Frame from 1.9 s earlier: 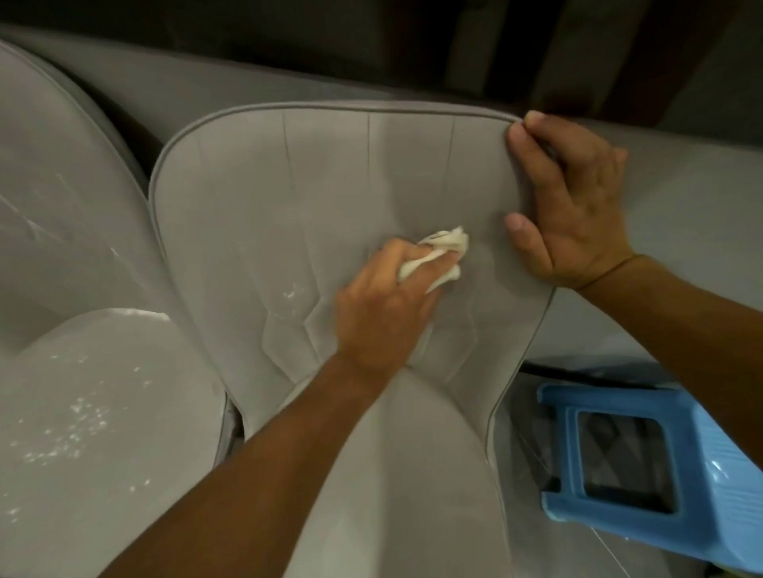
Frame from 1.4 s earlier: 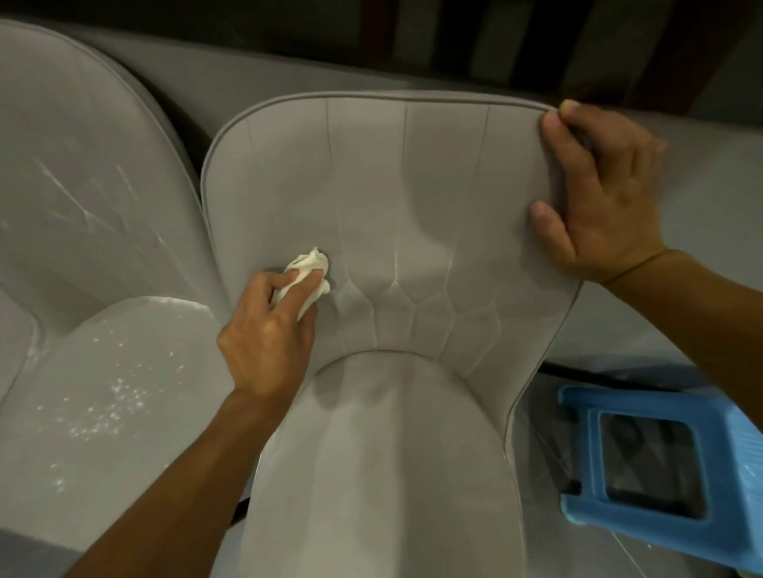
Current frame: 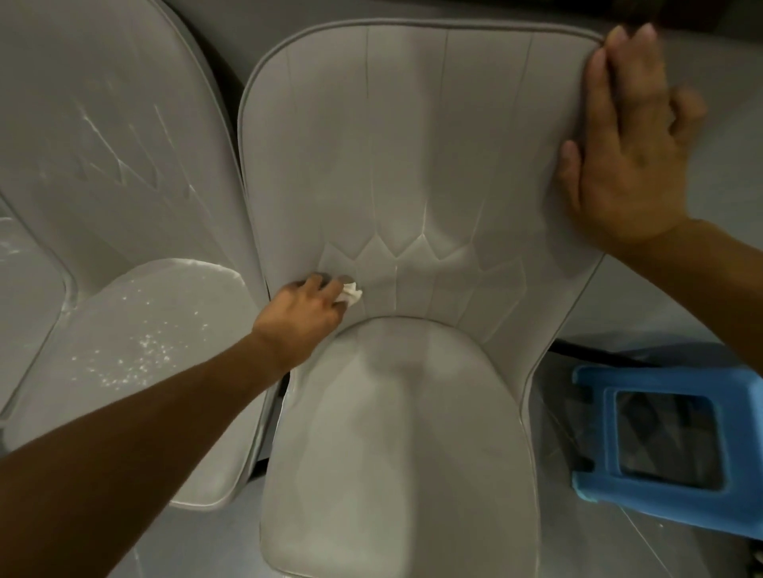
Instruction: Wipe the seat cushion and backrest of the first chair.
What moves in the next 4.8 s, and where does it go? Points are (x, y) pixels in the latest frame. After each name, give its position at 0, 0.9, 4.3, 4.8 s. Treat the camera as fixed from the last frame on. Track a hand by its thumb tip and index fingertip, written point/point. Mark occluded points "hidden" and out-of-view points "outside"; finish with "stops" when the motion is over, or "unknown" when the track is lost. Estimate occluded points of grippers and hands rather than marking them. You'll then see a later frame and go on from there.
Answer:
white cleaning cloth: (348, 293) (406, 201) hidden hidden
left hand: (313, 323)/(344, 294) (393, 220)/(407, 201) unknown
right hand: (575, 134)/(618, 49) (523, 140)/(543, 58) unknown

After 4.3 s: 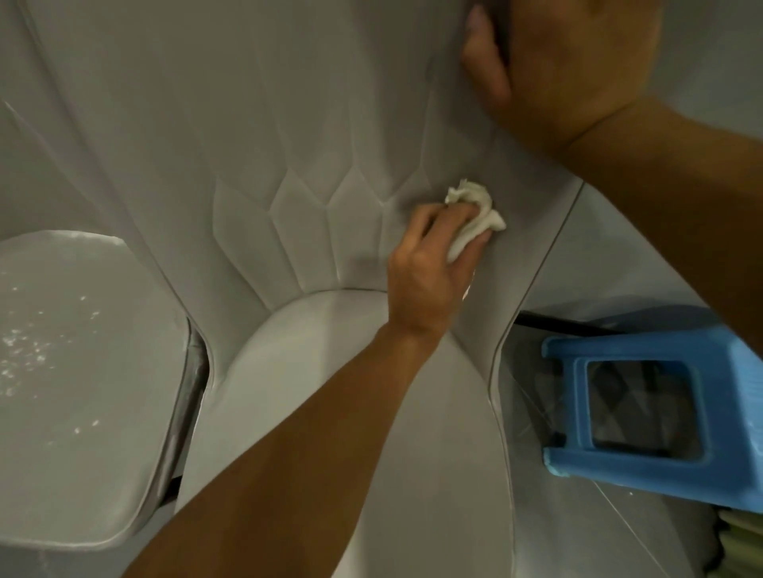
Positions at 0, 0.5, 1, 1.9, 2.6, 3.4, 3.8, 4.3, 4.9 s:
white cleaning cloth: hidden hidden hidden hidden hidden (296, 193) (328, 268) (315, 321) (310, 269)

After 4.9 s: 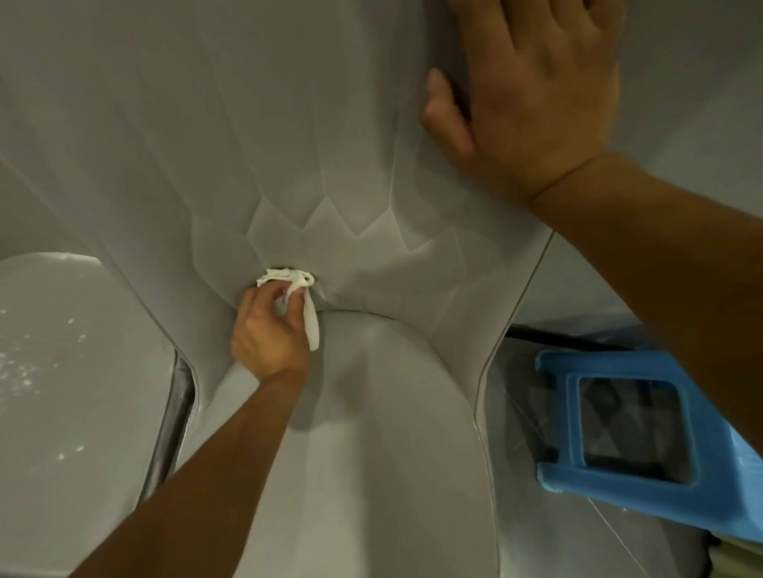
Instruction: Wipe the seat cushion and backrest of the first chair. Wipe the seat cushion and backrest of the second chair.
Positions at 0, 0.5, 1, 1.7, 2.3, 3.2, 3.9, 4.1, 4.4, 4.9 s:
white cleaning cloth: (294, 294) (310, 346) (269, 294) (140, 428) hidden outside (31, 472) (49, 460) (61, 451) (31, 459)
left hand: (299, 290)/(286, 290) (315, 333)/(308, 334) (274, 294)/(257, 280) (154, 415)/(100, 392) unknown
right hand: (442, 48)/outside (439, 49)/outside (442, 51)/outside (291, 200)/(340, 114) unknown

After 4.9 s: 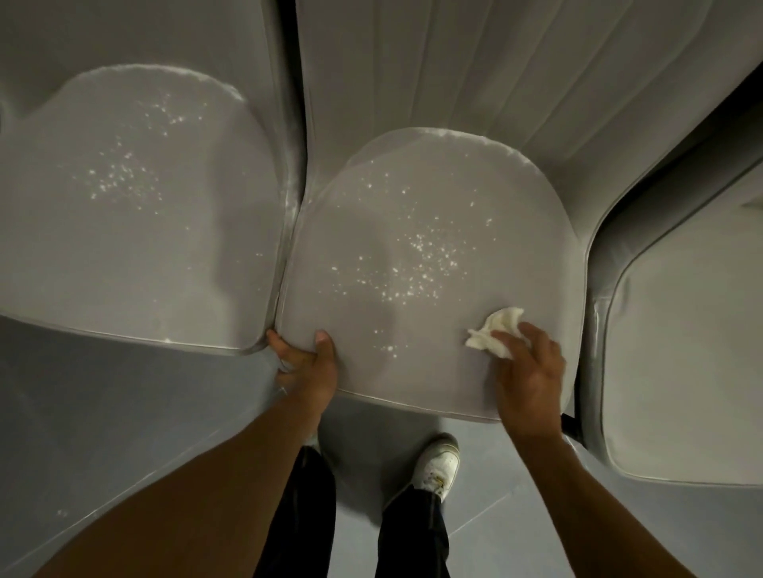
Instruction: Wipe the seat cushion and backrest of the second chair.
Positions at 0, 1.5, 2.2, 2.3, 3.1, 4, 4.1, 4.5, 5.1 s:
white cleaning cloth: (497, 331) (375, 334) (338, 319) (313, 322) (293, 291) (305, 275) (318, 311) (454, 322) (484, 322)
right hand: (505, 352)/(500, 334) (374, 354)/(376, 327) (336, 341)/(332, 315) (319, 342)/(310, 318) (314, 324)/(301, 294) (331, 302)/(310, 274) (343, 336)/(322, 307) (457, 342)/(456, 316) (480, 341)/(480, 314)

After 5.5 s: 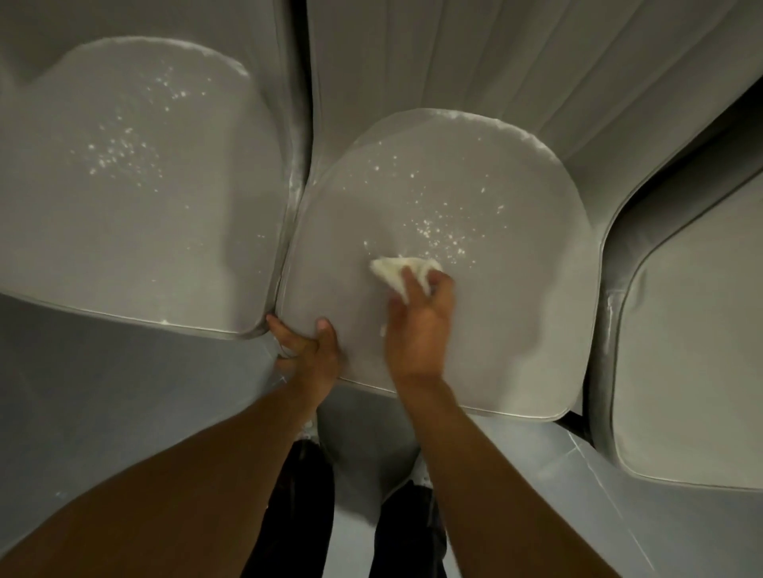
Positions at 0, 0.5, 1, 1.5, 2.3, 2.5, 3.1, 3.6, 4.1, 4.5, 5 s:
white cleaning cloth: (403, 275) (498, 286) (355, 274) (360, 245) (405, 304) (400, 304) (331, 280) (332, 258) (522, 293) (440, 252) (541, 254)
left hand: (320, 315)/(266, 318) (320, 320)/(265, 317) (326, 312)/(268, 316) (323, 315)/(269, 315) (326, 322)/(274, 305) (356, 318)/(295, 291) (355, 322)/(292, 286) (360, 319)/(301, 292) (400, 300)/(353, 238) (420, 321)/(364, 234) (424, 322)/(365, 235)
right hand: (397, 299)/(403, 274) (492, 297)/(506, 280) (361, 293)/(361, 268) (352, 257)/(361, 242) (432, 316)/(438, 281) (403, 336)/(390, 293) (333, 302)/(325, 282) (335, 272)/(335, 250) (519, 289)/(541, 278) (444, 252)/(453, 242) (547, 248)/(561, 242)

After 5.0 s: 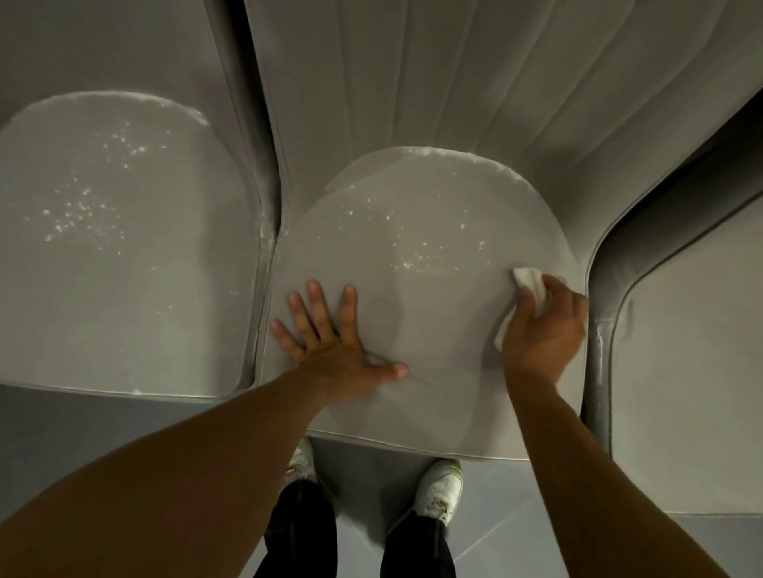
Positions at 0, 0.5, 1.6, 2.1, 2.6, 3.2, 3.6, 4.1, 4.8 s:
white cleaning cloth: (526, 291) (411, 290) (430, 218) (382, 299) (337, 271) (314, 257) (317, 216) (369, 225) (378, 269)
right hand: (531, 287)/(545, 277) (418, 303)/(420, 278) (434, 223)/(443, 202) (391, 301)/(378, 282) (355, 276)/(338, 257) (332, 264)/(314, 243) (327, 217)/(319, 194) (380, 230)/(371, 207) (395, 268)/(376, 263)

